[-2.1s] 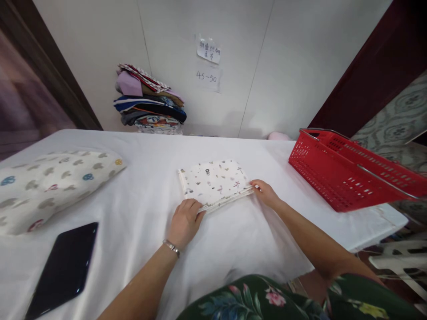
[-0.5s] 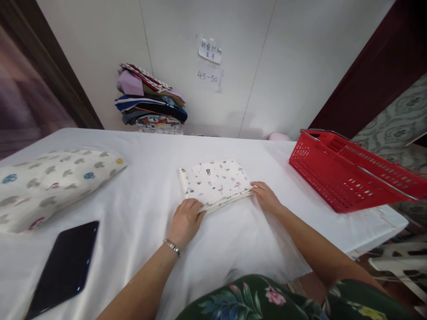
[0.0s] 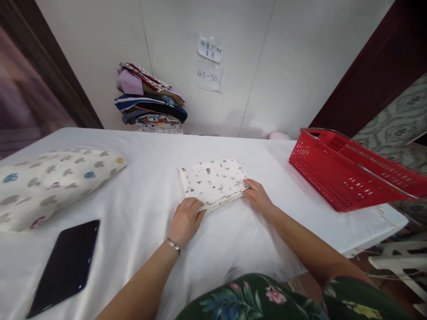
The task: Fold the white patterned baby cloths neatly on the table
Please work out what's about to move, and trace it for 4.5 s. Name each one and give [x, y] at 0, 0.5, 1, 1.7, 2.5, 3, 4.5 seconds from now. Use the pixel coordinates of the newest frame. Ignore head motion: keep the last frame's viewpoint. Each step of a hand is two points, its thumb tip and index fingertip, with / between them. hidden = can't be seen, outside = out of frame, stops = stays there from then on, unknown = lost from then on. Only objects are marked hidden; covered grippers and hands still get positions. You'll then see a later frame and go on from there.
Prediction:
right hand: [247, 193]/[243, 193] [239, 197]/[236, 197] [236, 199]/[233, 199] [227, 200]/[225, 201] [230, 202]/[226, 202] [252, 192]/[249, 192] [244, 197]/[240, 196]

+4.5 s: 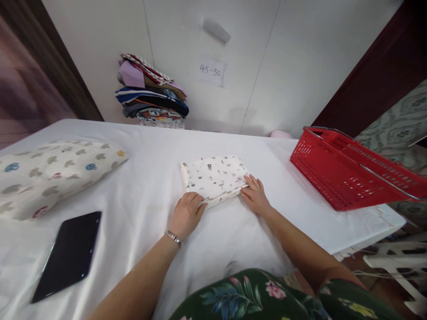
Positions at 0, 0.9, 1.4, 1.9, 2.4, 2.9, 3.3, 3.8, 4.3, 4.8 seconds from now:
left hand: [204, 204]/[204, 203] [204, 204]/[204, 203] [204, 204]/[204, 203] [204, 204]/[204, 203] [204, 205]/[204, 203] [204, 204]/[203, 205] [204, 203]/[203, 205] [218, 196]/[218, 194] [222, 194]/[221, 197] [221, 193]/[220, 195]
right hand: [244, 194]/[240, 193] [235, 195]/[234, 196] [230, 198]/[229, 198] [231, 202]/[226, 201] [249, 189]/[245, 179] [248, 187]/[244, 182] [239, 192]/[233, 188] [239, 188]/[234, 188] [241, 189]/[235, 188] [246, 187]/[239, 190]

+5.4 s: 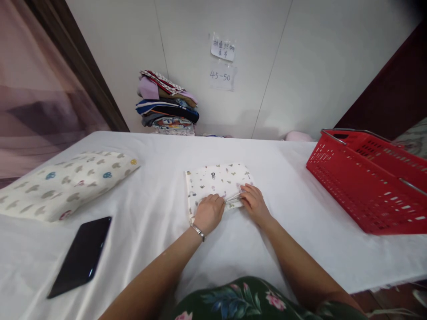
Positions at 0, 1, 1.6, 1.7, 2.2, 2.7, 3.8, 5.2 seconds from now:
folded white baby cloth with small animal print: [220, 189] [221, 188] [222, 189] [222, 189] [222, 190] [222, 188] [236, 190] [236, 191]
left hand: [224, 204]/[222, 206] [224, 208]/[224, 209] [198, 221]/[201, 220] [199, 220]/[201, 221] [199, 219]/[200, 222] [192, 204]/[189, 201] [217, 211]/[208, 205] [199, 188]/[203, 191]
right hand: [243, 199]/[239, 197] [247, 204]/[244, 204] [248, 208]/[243, 208] [248, 207]/[244, 208] [242, 209]/[239, 206] [243, 190]/[244, 182] [257, 180]/[262, 173] [212, 193]/[212, 182]

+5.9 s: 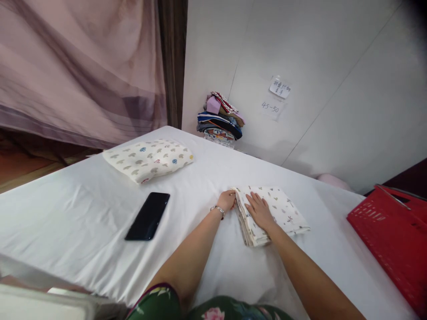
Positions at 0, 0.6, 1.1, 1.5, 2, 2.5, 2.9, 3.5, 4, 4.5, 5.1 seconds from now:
folded white baby cloth with small animal print: [272, 212] [270, 212] [268, 212] [267, 212] [267, 212] [266, 213] [263, 212] [260, 213] [262, 213] [279, 232] [273, 236]
left hand: [234, 196]/[238, 196] [235, 193]/[235, 194] [233, 193]/[233, 194] [240, 216]/[240, 220] [241, 216]/[241, 218] [250, 207]/[250, 201] [250, 220]/[248, 204] [250, 220]/[247, 206] [248, 218]/[238, 199] [246, 219]/[241, 199] [268, 262]/[262, 267]

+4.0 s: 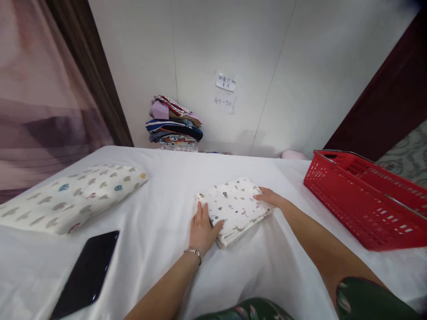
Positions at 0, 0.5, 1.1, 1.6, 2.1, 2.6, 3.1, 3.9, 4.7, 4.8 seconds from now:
folded white baby cloth with small animal print: [234, 209] [251, 222] [250, 226] [255, 232] [258, 232] [268, 226] [271, 227] [224, 209] stops
left hand: [220, 221]/[206, 205] [218, 222]/[210, 204] [239, 261]/[238, 267] [232, 242]/[236, 242] [234, 246]/[236, 246] [245, 231]/[243, 234] [252, 215]/[254, 222] [204, 191]/[202, 201] [204, 217]/[200, 221] [208, 216]/[201, 219]
right hand: [254, 198]/[256, 191] [278, 226]/[274, 229] [256, 205]/[254, 194] [260, 209]/[260, 205] [265, 209]/[265, 207] [279, 209]/[279, 211] [283, 216]/[278, 218] [245, 211]/[244, 207] [218, 244]/[213, 229] [219, 246]/[212, 230]

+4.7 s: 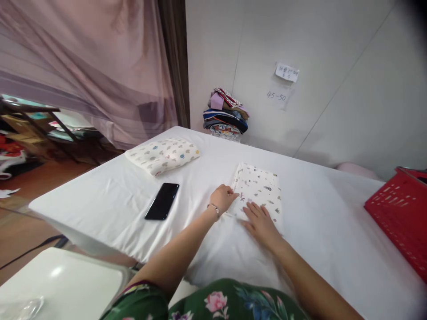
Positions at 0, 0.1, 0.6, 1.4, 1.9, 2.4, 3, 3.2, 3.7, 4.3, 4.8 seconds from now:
right hand: [245, 221]/[242, 208] [245, 223]/[242, 209] [246, 223]/[242, 209] [238, 179]/[241, 182] [240, 181]/[242, 183] [236, 181]/[240, 183] [239, 186]/[239, 186] [239, 188]/[240, 187] [240, 185]/[240, 185] [236, 183]/[236, 184] [238, 178]/[237, 180]

